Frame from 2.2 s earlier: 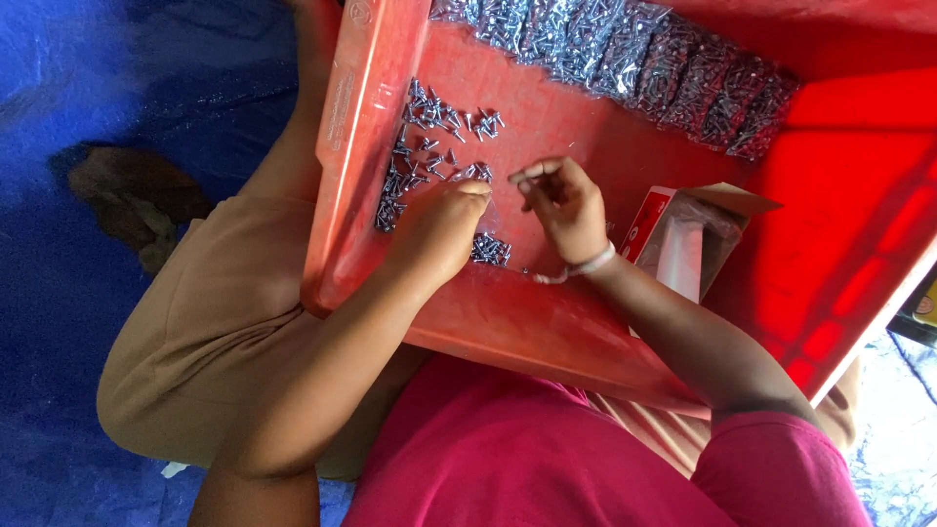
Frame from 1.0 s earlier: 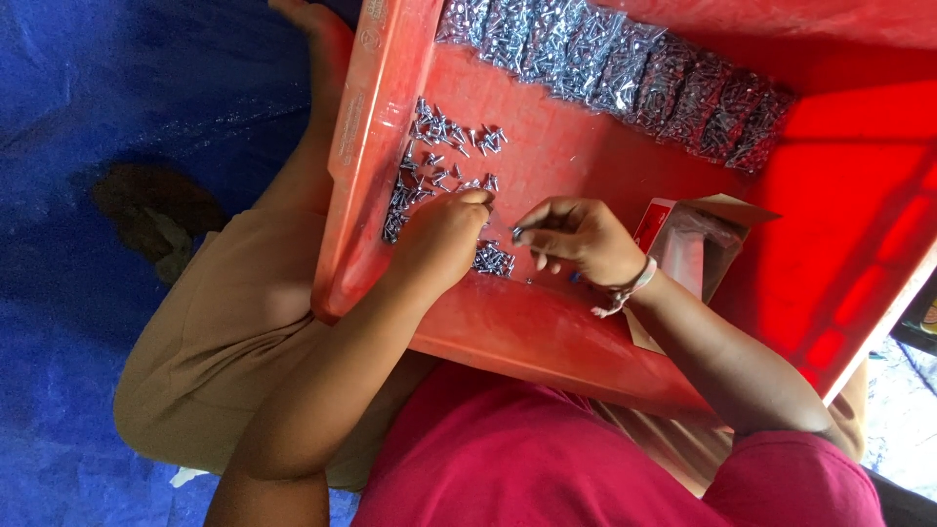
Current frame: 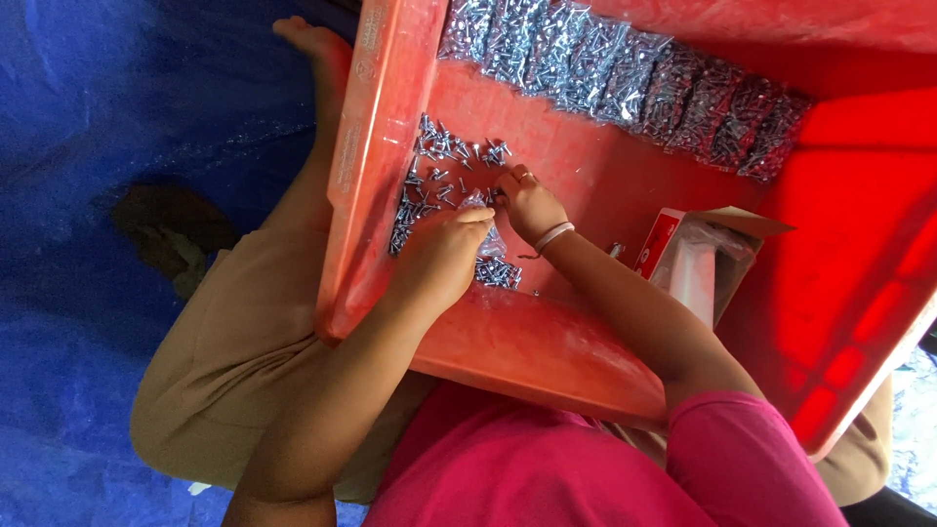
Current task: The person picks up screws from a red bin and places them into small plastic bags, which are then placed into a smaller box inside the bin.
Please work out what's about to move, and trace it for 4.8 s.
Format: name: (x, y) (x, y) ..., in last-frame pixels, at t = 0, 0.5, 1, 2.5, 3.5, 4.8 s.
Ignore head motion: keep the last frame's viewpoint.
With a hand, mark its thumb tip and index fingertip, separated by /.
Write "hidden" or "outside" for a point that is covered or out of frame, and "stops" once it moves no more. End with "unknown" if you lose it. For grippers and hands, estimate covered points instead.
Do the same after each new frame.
pinch of silver screws: (498, 190) (519, 194) (503, 260) (523, 233) (533, 301) (539, 204)
left hand: (479, 235)/(495, 222) (482, 237)/(499, 226) (479, 245)/(500, 238) (470, 240)/(487, 233) (465, 257)/(491, 259) (471, 241)/(489, 241)
right hand: (497, 199)/(500, 187) (518, 203)/(517, 187) (509, 263)/(503, 260) (525, 233)/(520, 228) (523, 291)/(524, 311) (533, 211)/(535, 200)

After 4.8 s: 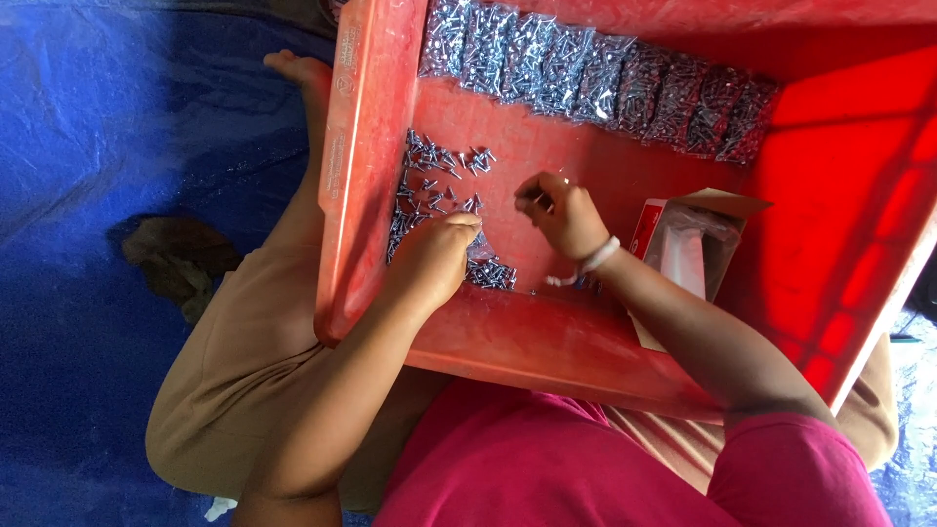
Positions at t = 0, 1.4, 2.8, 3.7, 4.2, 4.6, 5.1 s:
pinch of silver screws: (521, 201) (489, 247) (499, 246) hidden hidden hidden hidden
pinch of silver screws: (479, 160) (479, 160) (479, 160) (475, 163) (496, 178) (502, 201) (509, 240)
right hand: (516, 207)/(518, 197) (486, 245)/(503, 250) (506, 247)/(500, 236) (476, 171)/(481, 153) (491, 185)/(496, 176) (495, 203)/(504, 192) (510, 245)/(504, 231)

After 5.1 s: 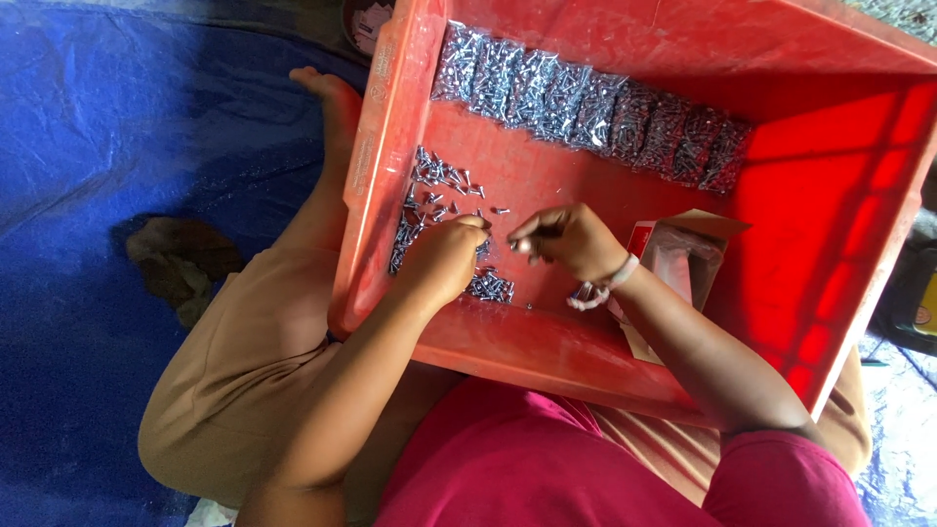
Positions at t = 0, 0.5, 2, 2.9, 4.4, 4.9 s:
small clear plastic bag of screws: (483, 249) (483, 245) (479, 242) (486, 246) (560, 241) (567, 232)
pinch of silver screws: (515, 243) (509, 228) (503, 235) (510, 209) hidden hidden
left hand: (464, 246)/(478, 250) (465, 244)/(478, 249) (461, 241)/(477, 242) (467, 235)/(481, 246) (538, 244)/(526, 247) (551, 235)/(552, 239)
right hand: (516, 248)/(510, 235) (510, 225)/(506, 216) (499, 230)/(502, 233) (497, 213)/(508, 208) (577, 242)/(583, 223) (569, 253)/(578, 221)

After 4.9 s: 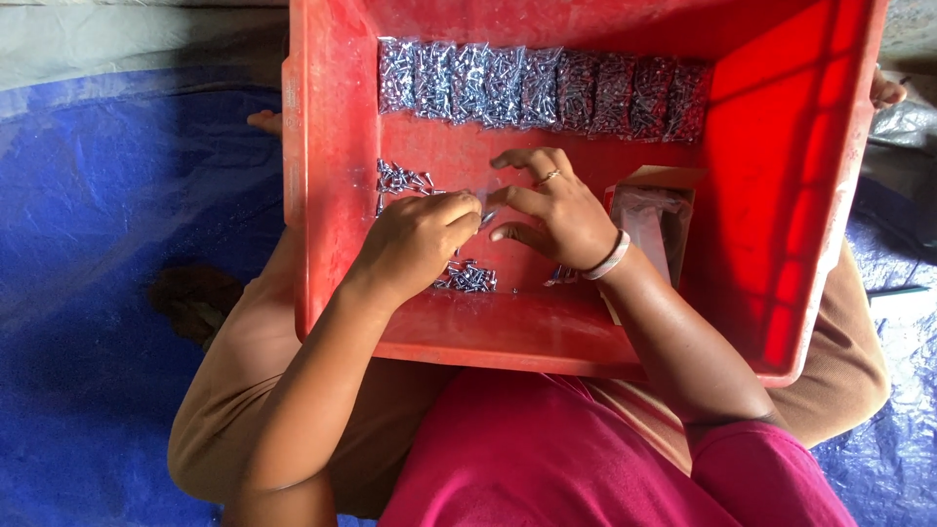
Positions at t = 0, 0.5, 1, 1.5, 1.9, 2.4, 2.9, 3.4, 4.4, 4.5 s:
small clear plastic bag of screws: (485, 214) (497, 223) (491, 220) (503, 211) (510, 191) (509, 197) (505, 199) (506, 197) (500, 177) (494, 165)
left hand: (468, 219)/(473, 224) (476, 223)/(482, 226) (469, 225)/(476, 220) (485, 217)/(474, 218) (493, 192)/(488, 208) (502, 209)/(512, 179) (501, 197)/(491, 204) (476, 189)/(485, 207) (487, 176)/(500, 181) (484, 174)/(497, 177)
right hand: (491, 233)/(493, 201) (501, 229)/(516, 224) (510, 219)/(514, 219) (522, 215)/(528, 215) (511, 204)/(521, 199) (512, 206)/(517, 211) (522, 200)/(527, 205) (532, 203)/(526, 210) (522, 210)/(525, 173) (516, 199)/(521, 161)

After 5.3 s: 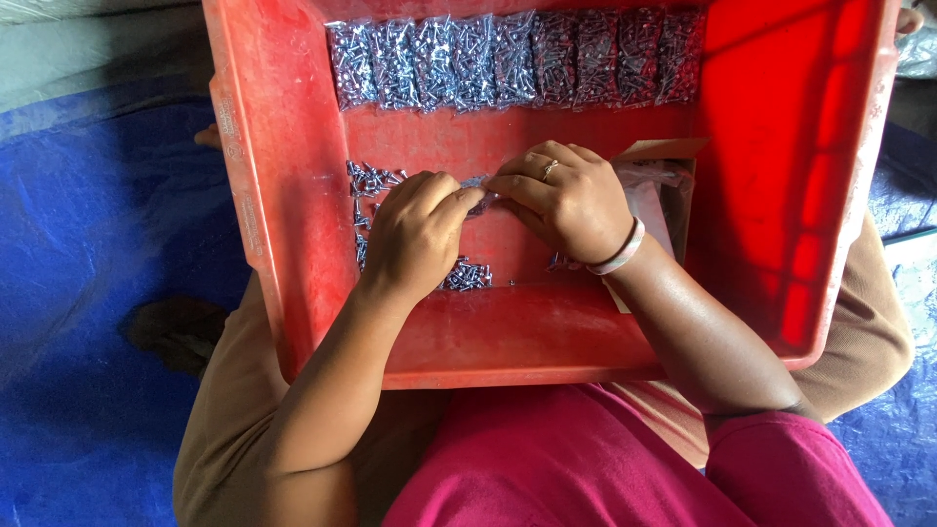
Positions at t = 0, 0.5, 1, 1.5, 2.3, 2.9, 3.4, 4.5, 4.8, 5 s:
small clear plastic bag of screws: (479, 196) (484, 194) (492, 182) (498, 188) (494, 197) (510, 207) (510, 205) (486, 203) (495, 198) (504, 193)
left hand: (460, 198)/(477, 196) (462, 198)/(484, 193) (472, 196)/(483, 195) (471, 203)/(485, 199) (483, 217)/(492, 213) (486, 231)/(492, 232) (486, 227)/(491, 228) (465, 206)/(485, 204) (468, 207)/(485, 209) (491, 216)/(501, 204)
right hand: (494, 192)/(496, 187) (502, 190)/(506, 187) (519, 181)/(521, 186) (531, 196)/(526, 199) (509, 194)/(512, 199) (549, 219)/(532, 222) (547, 237)/(520, 229) (503, 202)/(505, 199) (517, 199)/(518, 197) (517, 195)/(516, 199)

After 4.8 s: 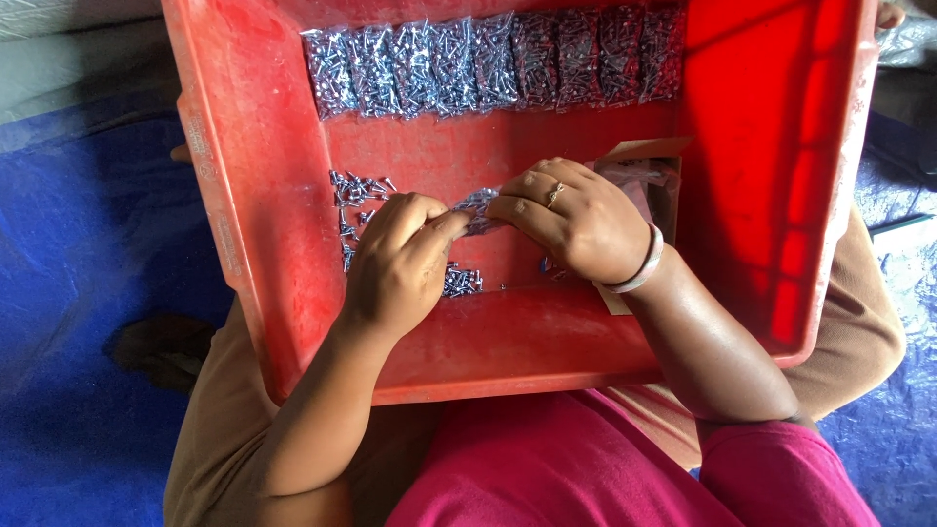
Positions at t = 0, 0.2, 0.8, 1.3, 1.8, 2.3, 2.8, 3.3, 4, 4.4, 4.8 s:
small clear plastic bag of screws: (476, 211) (484, 205) (474, 205) (463, 206) (464, 205) (457, 193) (470, 197) (463, 189) (466, 202) (482, 197) (477, 212)
left hand: (449, 221)/(466, 222) (472, 229)/(482, 217) (454, 216)/(464, 214) (451, 216)/(460, 210) (454, 214)/(461, 210) (446, 203)/(452, 194) (462, 213)/(470, 204) (446, 205)/(456, 200) (444, 206)/(448, 200) (465, 199)/(473, 203) (457, 210)/(470, 214)
right hand: (497, 211)/(498, 209) (496, 208)/(497, 211) (495, 203)/(502, 199) (477, 217)/(480, 193) (484, 202)/(481, 197) (493, 216)/(507, 186) (486, 194)/(504, 174) (479, 199)/(488, 171) (487, 189)/(493, 193) (495, 202)/(514, 194) (480, 210)/(488, 206)

